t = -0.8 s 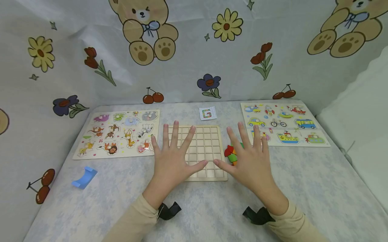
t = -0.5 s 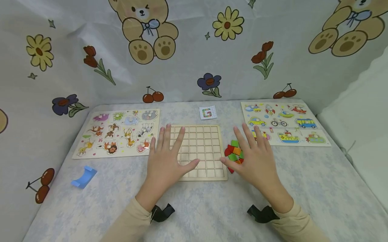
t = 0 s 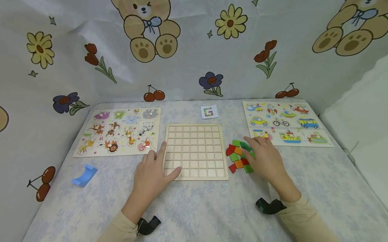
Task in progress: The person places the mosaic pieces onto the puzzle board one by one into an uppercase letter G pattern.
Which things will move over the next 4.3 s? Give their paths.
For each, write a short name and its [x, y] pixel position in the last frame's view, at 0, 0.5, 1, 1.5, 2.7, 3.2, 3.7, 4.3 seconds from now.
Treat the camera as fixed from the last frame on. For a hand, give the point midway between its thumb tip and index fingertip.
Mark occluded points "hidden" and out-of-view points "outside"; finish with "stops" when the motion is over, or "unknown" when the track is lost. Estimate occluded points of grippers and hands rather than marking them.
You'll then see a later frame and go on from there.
dark green quarter-circle tile: [244, 145] [244, 145] [243, 144] [244, 144] [202, 131] [200, 134] stops
left hand: [175, 155] [176, 163] stops
right hand: [246, 145] [247, 146] [245, 147] [245, 147] [203, 132] [202, 135] [220, 135] [240, 152]

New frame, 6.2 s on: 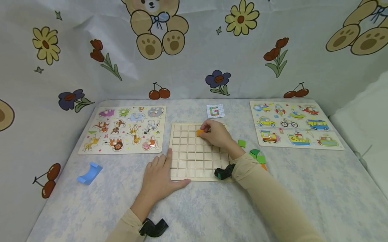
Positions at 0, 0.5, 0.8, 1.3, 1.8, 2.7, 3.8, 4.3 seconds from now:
light green square tile: [242, 143] [242, 143] [242, 143] [242, 143] [242, 143] [199, 133] [192, 134] [192, 134]
right hand: [202, 132] [202, 137] [213, 138] [240, 142] [245, 145] [202, 133] [199, 137] [240, 146]

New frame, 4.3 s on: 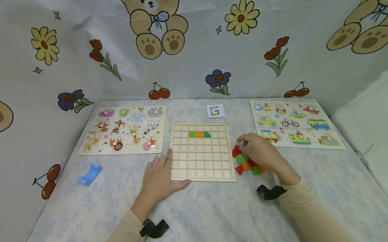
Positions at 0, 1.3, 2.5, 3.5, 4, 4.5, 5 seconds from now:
dark green quarter-circle tile: hidden [254, 150] [190, 134] [185, 135] stops
right hand: [240, 146] [256, 151] [192, 134] [189, 137] [229, 140] [254, 157] [254, 158]

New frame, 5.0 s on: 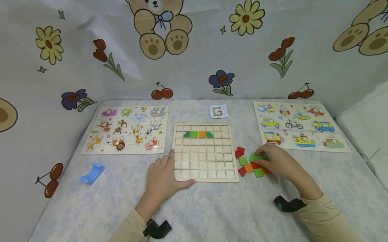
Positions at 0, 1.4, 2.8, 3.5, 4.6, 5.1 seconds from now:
light green square tile: [255, 158] [187, 139] stops
orange square tile: [249, 168] [249, 168] [249, 168] [249, 168] [249, 167] [246, 159]
right hand: [258, 160] [189, 140] [249, 158] [252, 170] [253, 170] [248, 161]

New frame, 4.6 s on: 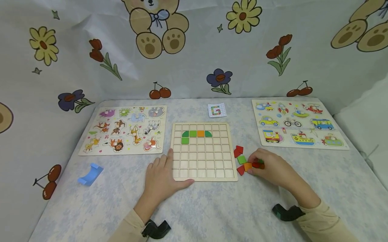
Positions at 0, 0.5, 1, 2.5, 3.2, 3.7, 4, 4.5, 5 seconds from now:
orange square tile: [248, 166] [245, 157] [202, 148] [185, 148] stops
light green square tile: [263, 160] [263, 160] [263, 160] hidden [263, 160] [252, 151] [225, 149] [187, 154] [184, 156]
right hand: [251, 169] [246, 160] [204, 147] [243, 155] [267, 161] [256, 153] [229, 150] [190, 154] [186, 156]

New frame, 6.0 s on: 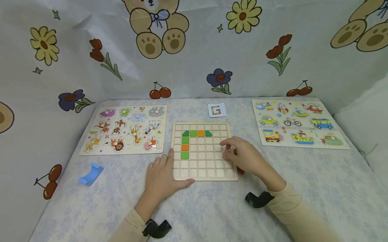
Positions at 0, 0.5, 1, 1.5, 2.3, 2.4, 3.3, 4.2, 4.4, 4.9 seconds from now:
red quarter-circle tile: [240, 148] [240, 148] [243, 147] [240, 144] [184, 162] stops
right hand: [224, 150] [243, 148] [246, 149] [241, 147] [187, 164] [186, 164] [187, 167] [240, 156] [243, 158] [244, 156]

